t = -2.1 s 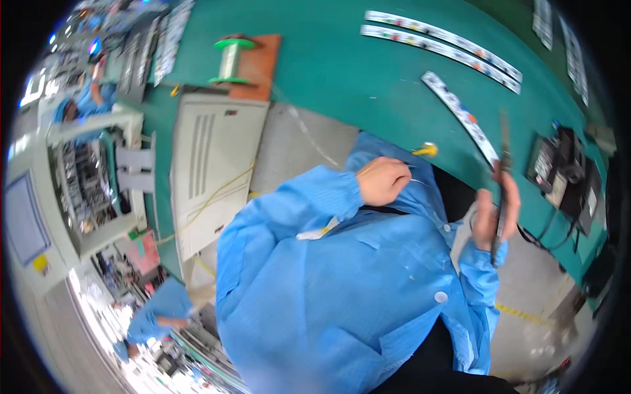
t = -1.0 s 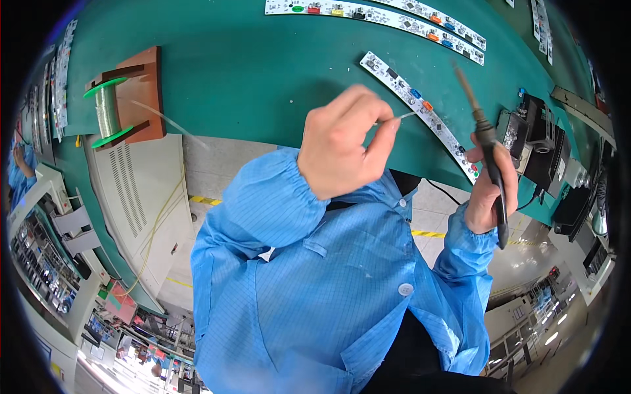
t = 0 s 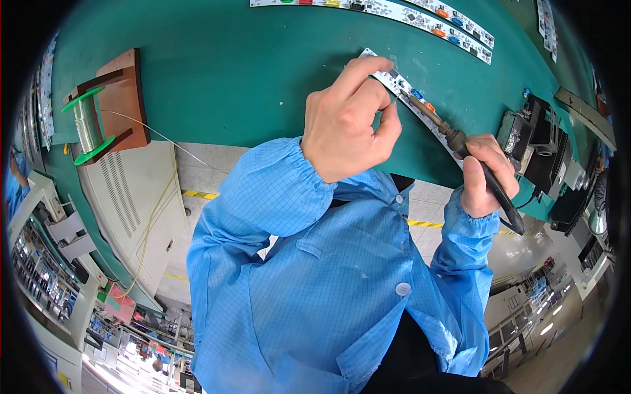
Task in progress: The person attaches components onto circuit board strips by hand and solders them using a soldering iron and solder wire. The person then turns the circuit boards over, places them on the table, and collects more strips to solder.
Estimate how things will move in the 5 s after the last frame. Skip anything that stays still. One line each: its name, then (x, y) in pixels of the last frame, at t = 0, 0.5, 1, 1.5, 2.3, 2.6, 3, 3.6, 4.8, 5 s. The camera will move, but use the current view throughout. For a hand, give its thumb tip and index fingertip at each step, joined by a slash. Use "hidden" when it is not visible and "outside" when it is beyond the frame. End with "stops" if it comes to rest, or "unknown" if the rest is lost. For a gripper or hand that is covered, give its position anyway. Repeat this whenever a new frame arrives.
soldering iron: (459, 144) (460, 145) (447, 128) (520, 151) (488, 134) (493, 159) (489, 163) (474, 144) (475, 137) (475, 136)
solder wire: (182, 150) (181, 152) (166, 140) (153, 144) stops
white circuit board strip: (419, 106) (419, 107) (420, 107) (487, 113) (452, 104) (434, 105) (434, 108) (429, 100) stops
left hand: (387, 104)/(380, 107) (391, 103)/(383, 106) (348, 111)/(335, 123) (477, 147)/(480, 93) (444, 71)/(432, 61) (407, 62)/(403, 58) (401, 67)/(403, 63) stops
right hand: (463, 157)/(468, 143) (468, 162)/(473, 147) (432, 137)/(446, 122) (486, 169)/(524, 135) (454, 133)/(491, 128) (467, 169)/(494, 153) (488, 184)/(494, 160) (475, 159)/(478, 141) (487, 153)/(481, 131) (485, 154)/(479, 131)

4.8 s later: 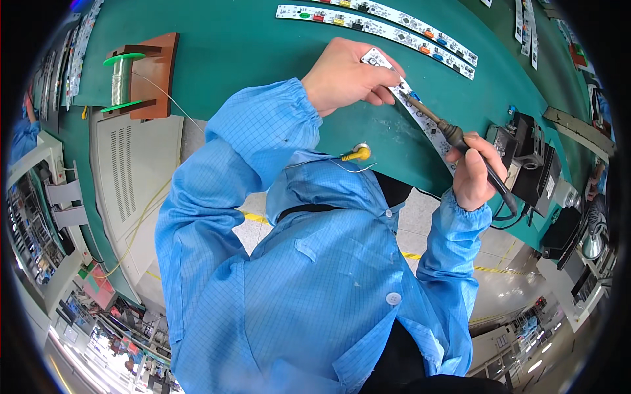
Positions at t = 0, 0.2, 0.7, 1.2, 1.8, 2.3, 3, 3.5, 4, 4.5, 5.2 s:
soldering iron: (457, 141) (458, 141) (458, 143) (456, 142) (476, 157) (518, 221) (509, 226) (505, 219) (501, 189) (502, 209) (482, 168)
solder wire: (182, 108) (182, 108) (182, 108) (182, 108) (182, 108) (182, 108) (182, 108) (182, 108) (182, 108) (182, 108) (228, 132)
white circuit board strip: (416, 108) (415, 109) (416, 109) (416, 109) (436, 126) (473, 199) (468, 217) (470, 210) (472, 140) (394, 121) (378, 116)
left hand: (398, 78)/(401, 76) (396, 78)/(400, 78) (398, 78)/(400, 76) (398, 76)/(400, 74) (418, 85)/(423, 86) (456, 190)/(472, 172) (456, 235)/(472, 200) (449, 236)/(467, 183) (457, 165)/(455, 159) (391, 111)/(394, 108) (340, 172)/(359, 164)
right hand: (469, 154)/(464, 136) (467, 155)/(462, 136) (467, 158)/(462, 140) (466, 157)/(462, 140) (439, 166)/(473, 149) (470, 206)/(513, 237) (457, 217)/(504, 243) (453, 220)/(503, 234) (438, 188)/(504, 201) (486, 209)/(501, 201) (451, 172)/(481, 162)

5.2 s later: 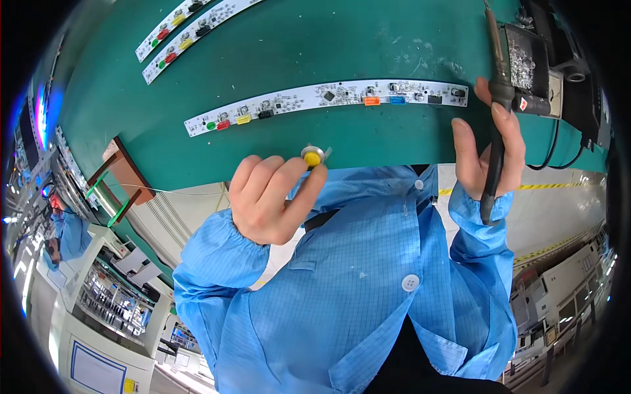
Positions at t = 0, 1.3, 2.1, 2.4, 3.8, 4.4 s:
soldering iron: (501, 103) (532, 114) (490, 140) (491, 140) (514, 135) (499, 121)
solder wire: (192, 193) (414, 146) (404, 128) (405, 126) (212, 180) (244, 177)
left hand: (311, 177)/(317, 167) (385, 155)/(377, 159) (387, 131)/(381, 134) (388, 128)/(384, 134) (398, 127)/(390, 133) (303, 173)/(293, 160)
right hand: (458, 119)/(494, 96) (554, 212)/(553, 124) (502, 169)/(507, 137) (504, 164)/(507, 135) (509, 146)/(522, 113) (483, 128)/(496, 99)

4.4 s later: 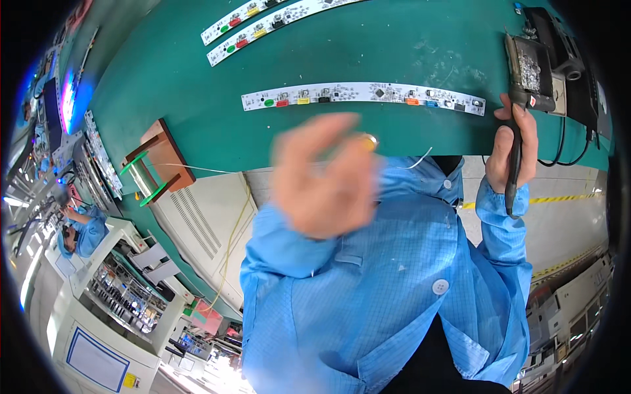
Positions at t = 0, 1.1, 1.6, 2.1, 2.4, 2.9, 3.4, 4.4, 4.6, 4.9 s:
soldering iron: (517, 118) (536, 126) (542, 117) (531, 122) (513, 111) (507, 119) (504, 117) (533, 116) (526, 112) (508, 106)
white circuit board strip: (370, 93) (386, 113) (404, 114) outside outside stops
bunch of white circuit board strips: hidden hidden hidden hidden hidden hidden hidden (394, 49) (355, 51) (355, 51)
white circuit board strip: hidden hidden hidden hidden hidden hidden hidden (384, 70) (398, 103) (374, 102)
left hand: (366, 154)/(363, 138) (232, 142)/(230, 125) (260, 157)/(254, 141) (105, 57)/(115, 50) outside unknown
right hand: (505, 124)/(513, 100) (497, 138)/(536, 129) (523, 125)/(544, 110) (511, 120)/(533, 104) (492, 117)/(513, 105) (482, 131)/(508, 122) (478, 128)/(506, 123) (508, 116)/(533, 108) (497, 108)/(524, 96) (476, 106)/(500, 85)

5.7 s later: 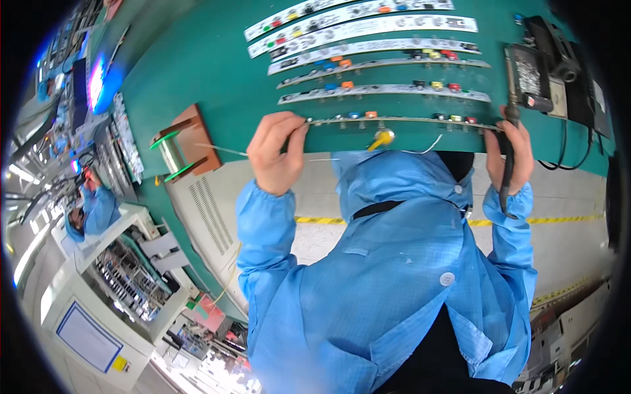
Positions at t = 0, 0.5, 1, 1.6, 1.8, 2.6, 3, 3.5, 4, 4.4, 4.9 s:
soldering iron: (511, 128) (520, 138) (442, 175) (526, 128) (513, 120) (510, 125) (538, 143) (529, 131) (529, 143) (533, 136) (533, 132)
solder wire: (315, 160) (315, 160) (315, 160) (315, 160) (297, 161) (314, 178) (306, 156) (212, 155) stops
white circuit board strip: (399, 120) (405, 128) (309, 156) (383, 128) (392, 122) (390, 119) (390, 119) (390, 119) (398, 134) (405, 135) (391, 137)
left hand: (301, 126)/(300, 120) (289, 138)/(280, 124) (197, 163)/(207, 128) (462, 133)/(467, 117) (441, 155)/(445, 144) (430, 184)/(427, 180) (442, 174)/(447, 167) (325, 153)/(316, 155) (276, 147)/(273, 134) (273, 147)/(271, 133) (280, 156)/(272, 141)
right hand: (489, 129)/(504, 118) (500, 140)/(516, 137) (420, 199)/(432, 193) (498, 126)/(523, 112) (491, 122)/(507, 109) (479, 135)/(504, 118) (529, 151)/(536, 132) (503, 135)/(526, 120) (498, 146)/(526, 143) (499, 157)/(533, 139) (512, 151)/(535, 130)

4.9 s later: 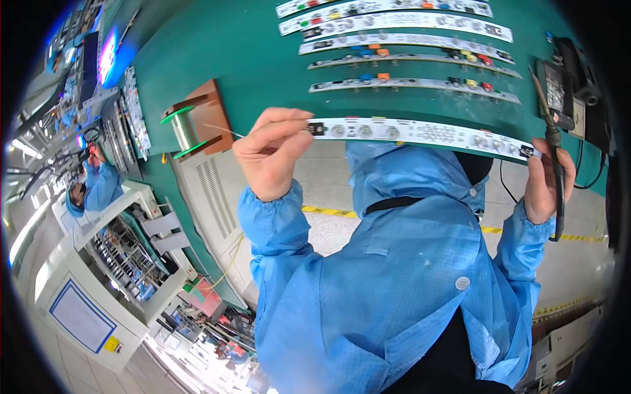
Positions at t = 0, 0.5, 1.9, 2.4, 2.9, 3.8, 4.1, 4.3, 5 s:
soldering iron: (554, 148) (560, 138) (509, 133) (504, 115) (546, 145) (518, 153) (477, 180) (475, 175) (470, 174)
solder wire: (227, 130) (227, 130) (227, 130) (227, 130) (278, 163) (281, 166) (282, 165) (282, 164) (283, 160)
white circuit board strip: (429, 133) (430, 125) outside stops
white circuit board strip: (419, 84) (419, 84) (391, 102) (426, 98) (434, 102) stops
left hand: (307, 140)/(301, 123) (301, 130)/(297, 116) (406, 121)/(424, 109) (426, 196)/(439, 180) (399, 162)/(403, 158) (435, 131)/(425, 136) (435, 128)/(424, 131) (435, 125)/(425, 129) (438, 121)/(431, 123)
right hand: (533, 163)/(557, 146) (551, 149)/(562, 129) (495, 170)/(504, 141) (490, 129)/(498, 121) (513, 160)/(535, 148) (496, 189)/(512, 150) (470, 189)/(474, 181) (470, 184)/(471, 172) (467, 180)/(466, 169)

